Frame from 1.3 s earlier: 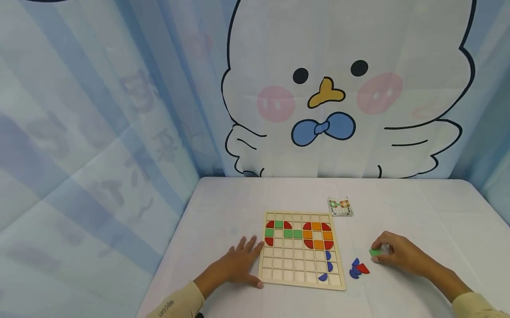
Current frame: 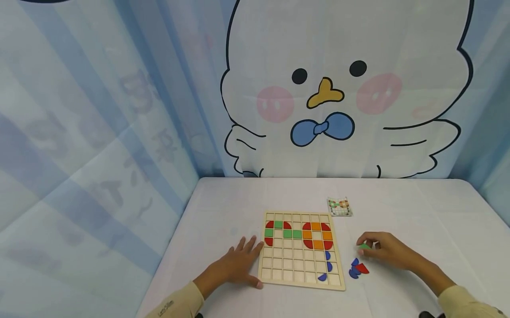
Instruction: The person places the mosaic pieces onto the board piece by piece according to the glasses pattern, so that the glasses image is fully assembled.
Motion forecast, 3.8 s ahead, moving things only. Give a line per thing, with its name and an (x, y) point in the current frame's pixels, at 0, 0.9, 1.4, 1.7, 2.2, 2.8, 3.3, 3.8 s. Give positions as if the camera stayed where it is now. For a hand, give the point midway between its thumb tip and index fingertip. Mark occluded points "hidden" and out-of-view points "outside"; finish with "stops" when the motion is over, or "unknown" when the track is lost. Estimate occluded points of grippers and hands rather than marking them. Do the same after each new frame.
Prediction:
green square tile: (363, 246) (308, 244) (286, 241) (279, 241) stops
right hand: (356, 249) (307, 242) (287, 241) (280, 240) (278, 241) (279, 242) (282, 240) (324, 238)

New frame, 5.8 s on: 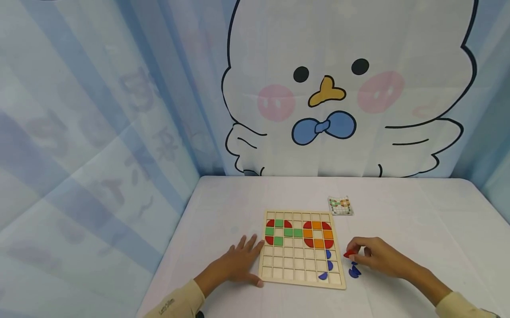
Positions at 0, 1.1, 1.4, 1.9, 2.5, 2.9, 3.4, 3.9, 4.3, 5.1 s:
red quarter-circle tile: (349, 254) (294, 243) (290, 242) stops
right hand: (347, 255) (294, 243) (289, 241) (288, 241) (288, 239) (289, 240) (290, 240) (305, 232) (343, 251) (356, 260)

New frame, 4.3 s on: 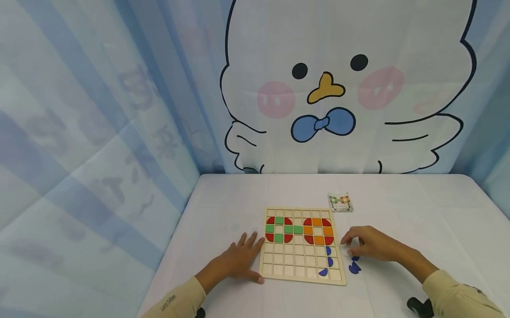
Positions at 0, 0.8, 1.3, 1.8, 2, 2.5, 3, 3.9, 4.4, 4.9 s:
blue semicircle tile: (355, 258) (358, 255) (353, 247) (332, 243) (319, 241) (284, 244) (271, 244) stops
right hand: (342, 248) (356, 257) (348, 251) (329, 244) (317, 242) (284, 246) (271, 246) (276, 242) (322, 244) (352, 265)

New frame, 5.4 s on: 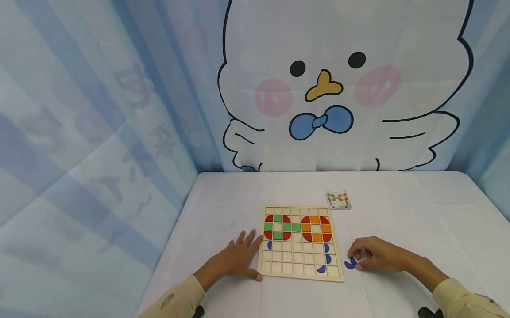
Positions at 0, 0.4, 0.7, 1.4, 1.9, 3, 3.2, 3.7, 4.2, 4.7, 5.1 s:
blue semicircle tile: (353, 261) (355, 261) (354, 259) (353, 258) (335, 249) (268, 253) stops
right hand: (352, 263) (352, 262) (352, 260) (350, 260) (331, 251) (266, 254) (267, 254) (268, 255) (277, 248) (331, 251) (345, 264)

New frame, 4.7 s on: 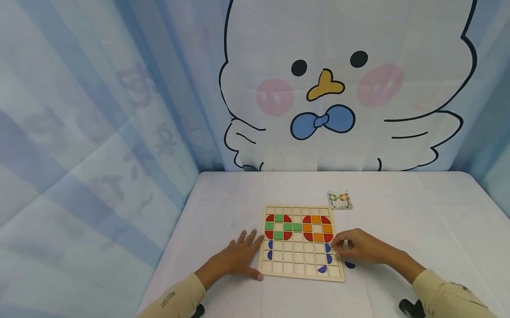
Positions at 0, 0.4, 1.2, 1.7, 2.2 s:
blue semicircle tile: (350, 265) (350, 265) (349, 264) (338, 257) (304, 260)
right hand: (332, 251) (346, 264) (345, 265) (335, 258) (306, 259)

